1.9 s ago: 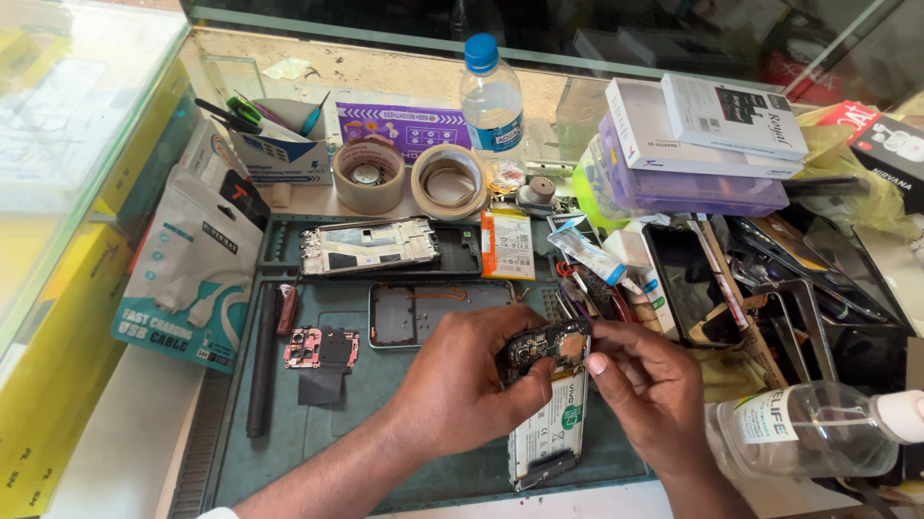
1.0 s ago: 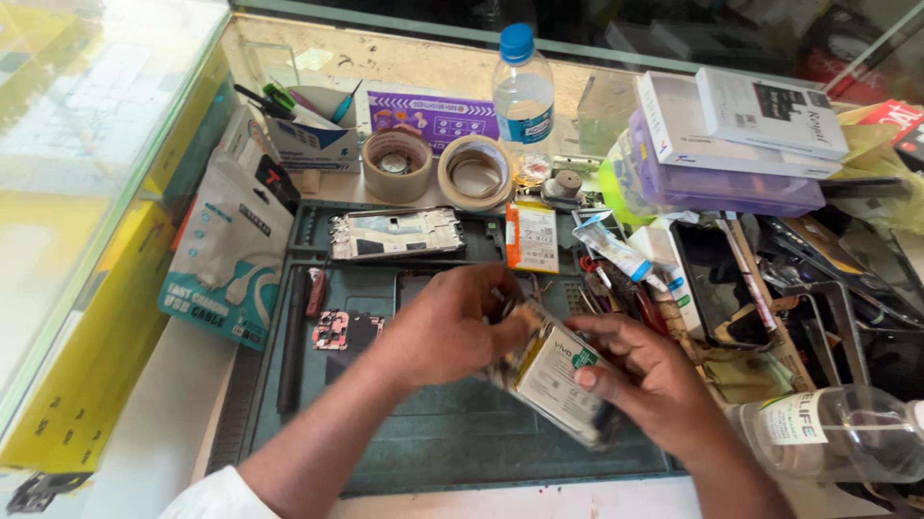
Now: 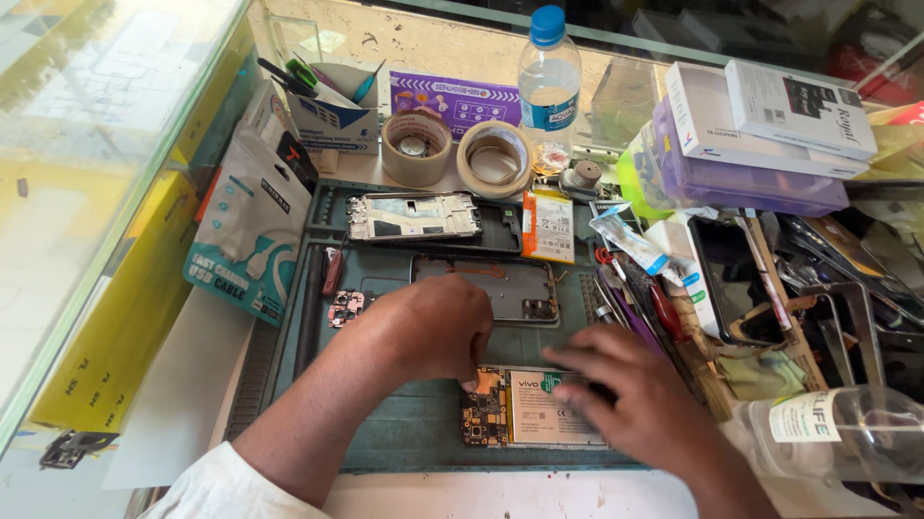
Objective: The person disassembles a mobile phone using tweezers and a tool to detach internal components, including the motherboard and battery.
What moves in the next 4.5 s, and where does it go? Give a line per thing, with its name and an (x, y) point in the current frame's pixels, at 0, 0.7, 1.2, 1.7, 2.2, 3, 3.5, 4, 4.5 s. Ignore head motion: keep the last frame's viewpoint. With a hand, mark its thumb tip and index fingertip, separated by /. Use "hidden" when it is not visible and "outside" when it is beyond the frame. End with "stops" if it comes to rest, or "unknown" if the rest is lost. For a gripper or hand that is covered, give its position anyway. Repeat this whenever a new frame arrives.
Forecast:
silver metal tweezers: (606, 303) (606, 303) (607, 291) (638, 356) (566, 359) (551, 364) stops
left hand: (466, 388)/(463, 365) (448, 338)/(432, 313) (483, 368)/(461, 342) (485, 364)/(461, 355) (479, 364)/(459, 353) (479, 364)/(456, 357) (479, 365)/(457, 359) (478, 364)/(458, 357) (469, 386)/(470, 362)
right hand: (560, 394)/(552, 357) (625, 331)/(634, 325) (610, 314)/(627, 316) (610, 339)/(609, 300) (544, 367)/(535, 350) (525, 376)/(522, 361) (527, 374)/(522, 361) (527, 373)/(519, 364) (535, 369)/(523, 363)

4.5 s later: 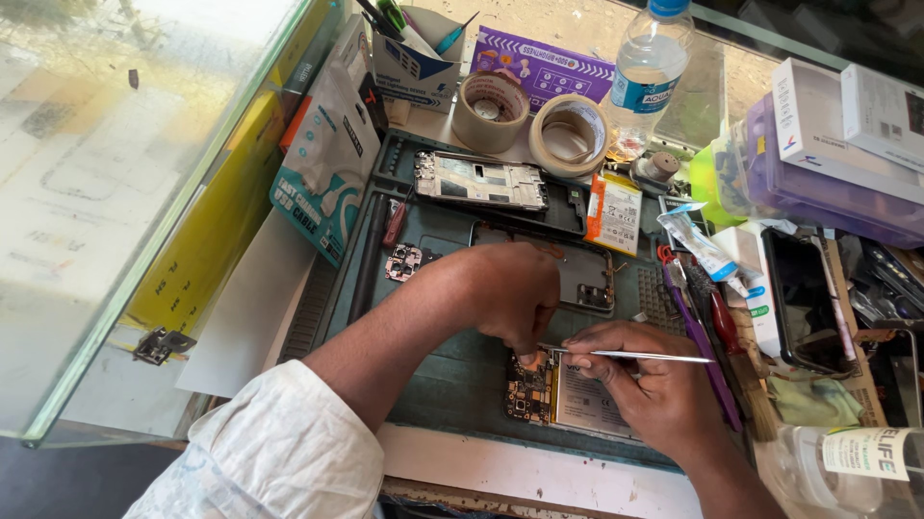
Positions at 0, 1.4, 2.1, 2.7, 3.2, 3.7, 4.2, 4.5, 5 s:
silver metal tweezers: (628, 355) (638, 348) (634, 354) (639, 351) (640, 351) (645, 337) (584, 347) (578, 350) (575, 353)
left hand: (522, 364)/(525, 340) (532, 356)/(514, 344) (535, 359)/(523, 354) (541, 353)/(529, 354) (539, 350)/(522, 350) (534, 336)/(509, 334) (531, 342)/(508, 340) (524, 347)/(503, 338) (525, 347)/(508, 336)
right hand: (589, 359)/(579, 350) (585, 360)/(584, 350) (581, 364)/(579, 352) (586, 362)/(585, 350) (585, 362)/(584, 349) (624, 329)/(600, 330) (569, 356)/(561, 343) (567, 357)/(556, 343) (566, 363)/(551, 341)

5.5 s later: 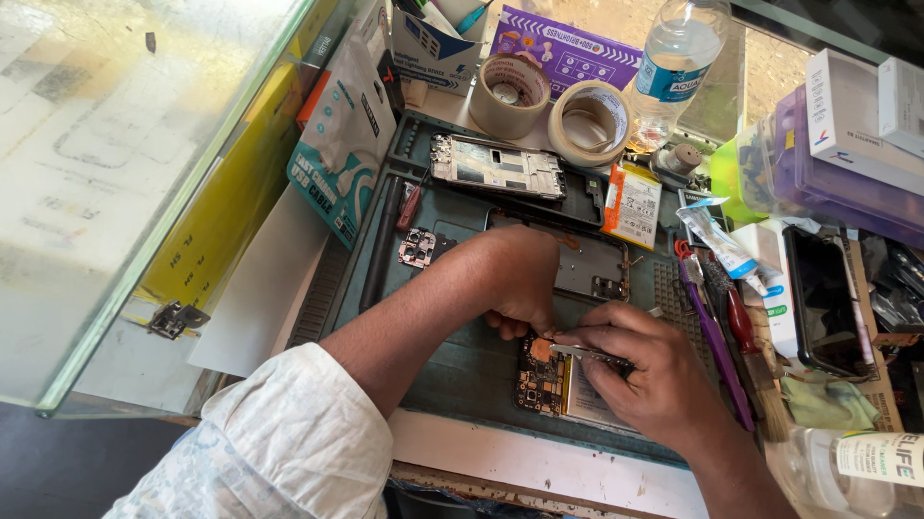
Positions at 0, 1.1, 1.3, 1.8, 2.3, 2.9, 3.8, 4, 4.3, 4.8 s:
silver metal tweezers: (592, 355) (602, 354) (602, 354) (593, 363) (598, 360) (700, 340) (654, 342) stops
right hand: (584, 363)/(570, 335) (589, 361)/(568, 338) (591, 364)/(566, 338) (586, 366)/(571, 339) (585, 361)/(579, 342) (712, 325)/(649, 330) (605, 350)/(596, 336) (602, 351)/(592, 336) (600, 353)/(591, 336) (595, 356)/(590, 341)

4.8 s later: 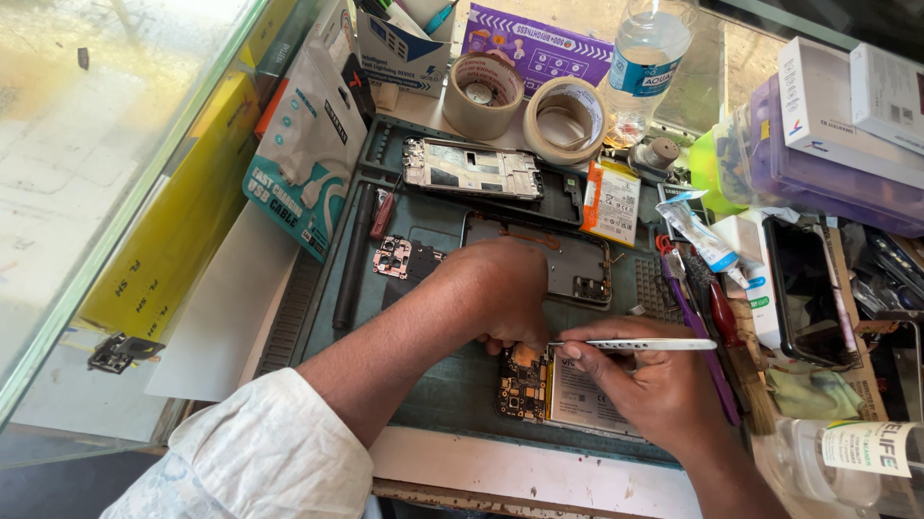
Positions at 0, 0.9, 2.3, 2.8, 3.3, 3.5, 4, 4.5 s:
silver metal tweezers: (632, 343) (634, 339) (662, 333) (688, 319) (677, 319) (673, 317) (677, 321) (666, 309)
left hand: (530, 351)/(510, 342) (535, 345)/(505, 345) (518, 243)/(516, 243) (503, 166)/(493, 163) (436, 255)/(438, 236) (427, 272)/(414, 227) (416, 283)/(416, 234) (456, 244)/(430, 223)
right hand: (577, 354)/(572, 339) (582, 351)/(572, 336) (667, 354)/(665, 329) (687, 334)/(695, 307) (679, 337)/(695, 324) (671, 336)/(687, 325) (661, 333)/(672, 307) (628, 343)/(634, 329)

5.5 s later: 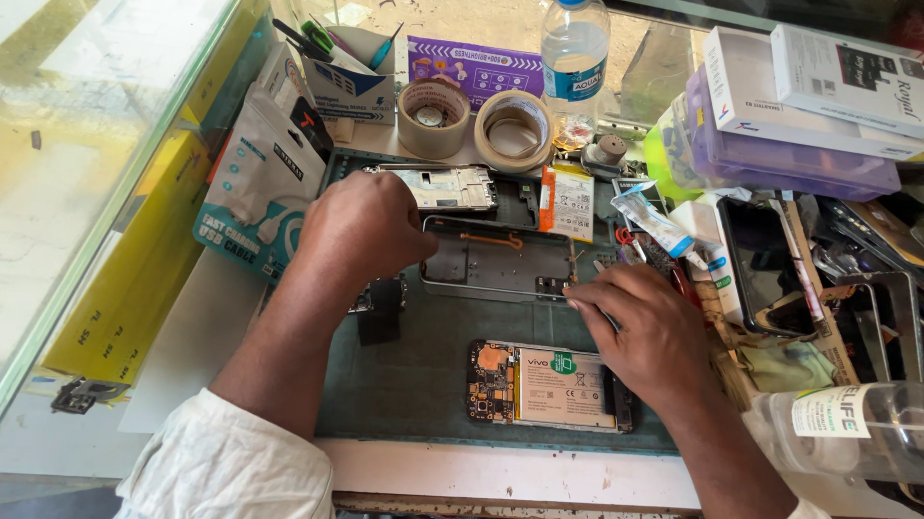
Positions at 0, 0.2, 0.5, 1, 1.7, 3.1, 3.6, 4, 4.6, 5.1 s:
silver metal tweezers: (612, 284) (614, 294) (617, 312) stops
thin gray phone rim frame with orange flex cable: (500, 258) (506, 251) (540, 234) (580, 264) (554, 296) (550, 211) (549, 226) stops
left hand: (419, 247)/(408, 235) (427, 221)/(408, 216) (448, 204)/(431, 204) (483, 216)/(463, 214) (502, 324)/(504, 270) (509, 212)/(484, 209) (516, 227)/(495, 218) (513, 223)/(490, 216) (517, 226)/(490, 222) (523, 232)/(493, 222)
right hand: (576, 306)/(575, 294) (586, 304)/(585, 292) (676, 274)/(715, 221) (716, 258)/(611, 276) (650, 326)/(612, 282) (545, 390)/(521, 364) (527, 394)/(519, 370) (521, 385)/(511, 365) (541, 391)/(526, 355) (560, 404)/(575, 385)

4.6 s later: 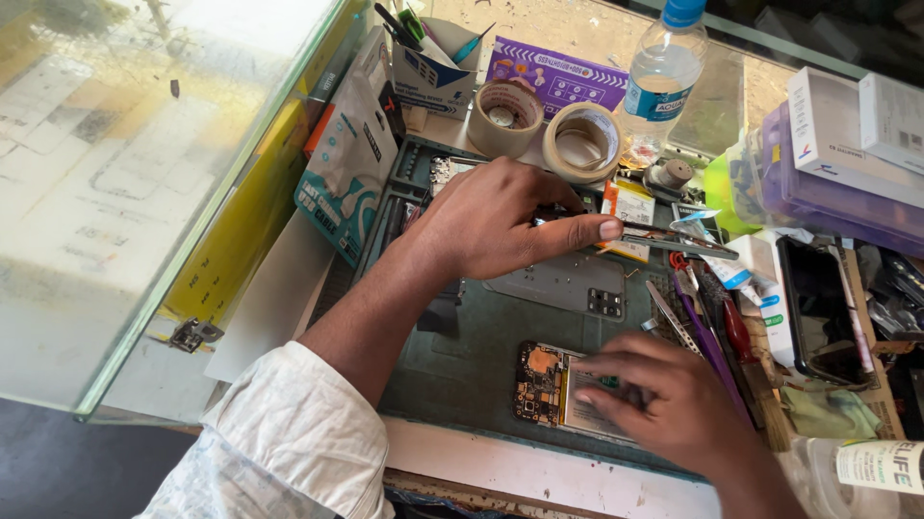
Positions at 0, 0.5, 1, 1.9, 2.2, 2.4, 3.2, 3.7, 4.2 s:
left hand: (617, 233)/(572, 228) (619, 240)/(573, 228) (619, 238)/(572, 225) (619, 243)/(569, 231) (619, 246)/(561, 237) (622, 245)/(567, 233) (620, 252)/(561, 239) (619, 248)/(563, 240) (622, 256)/(561, 244)
right hand: (589, 400)/(578, 363) (608, 417)/(623, 400) (615, 410)/(620, 393) (583, 393)/(568, 371) (590, 406)/(563, 370) (579, 396)/(562, 367) (587, 398)/(565, 364) (581, 381)/(569, 362) (580, 401)/(577, 379)

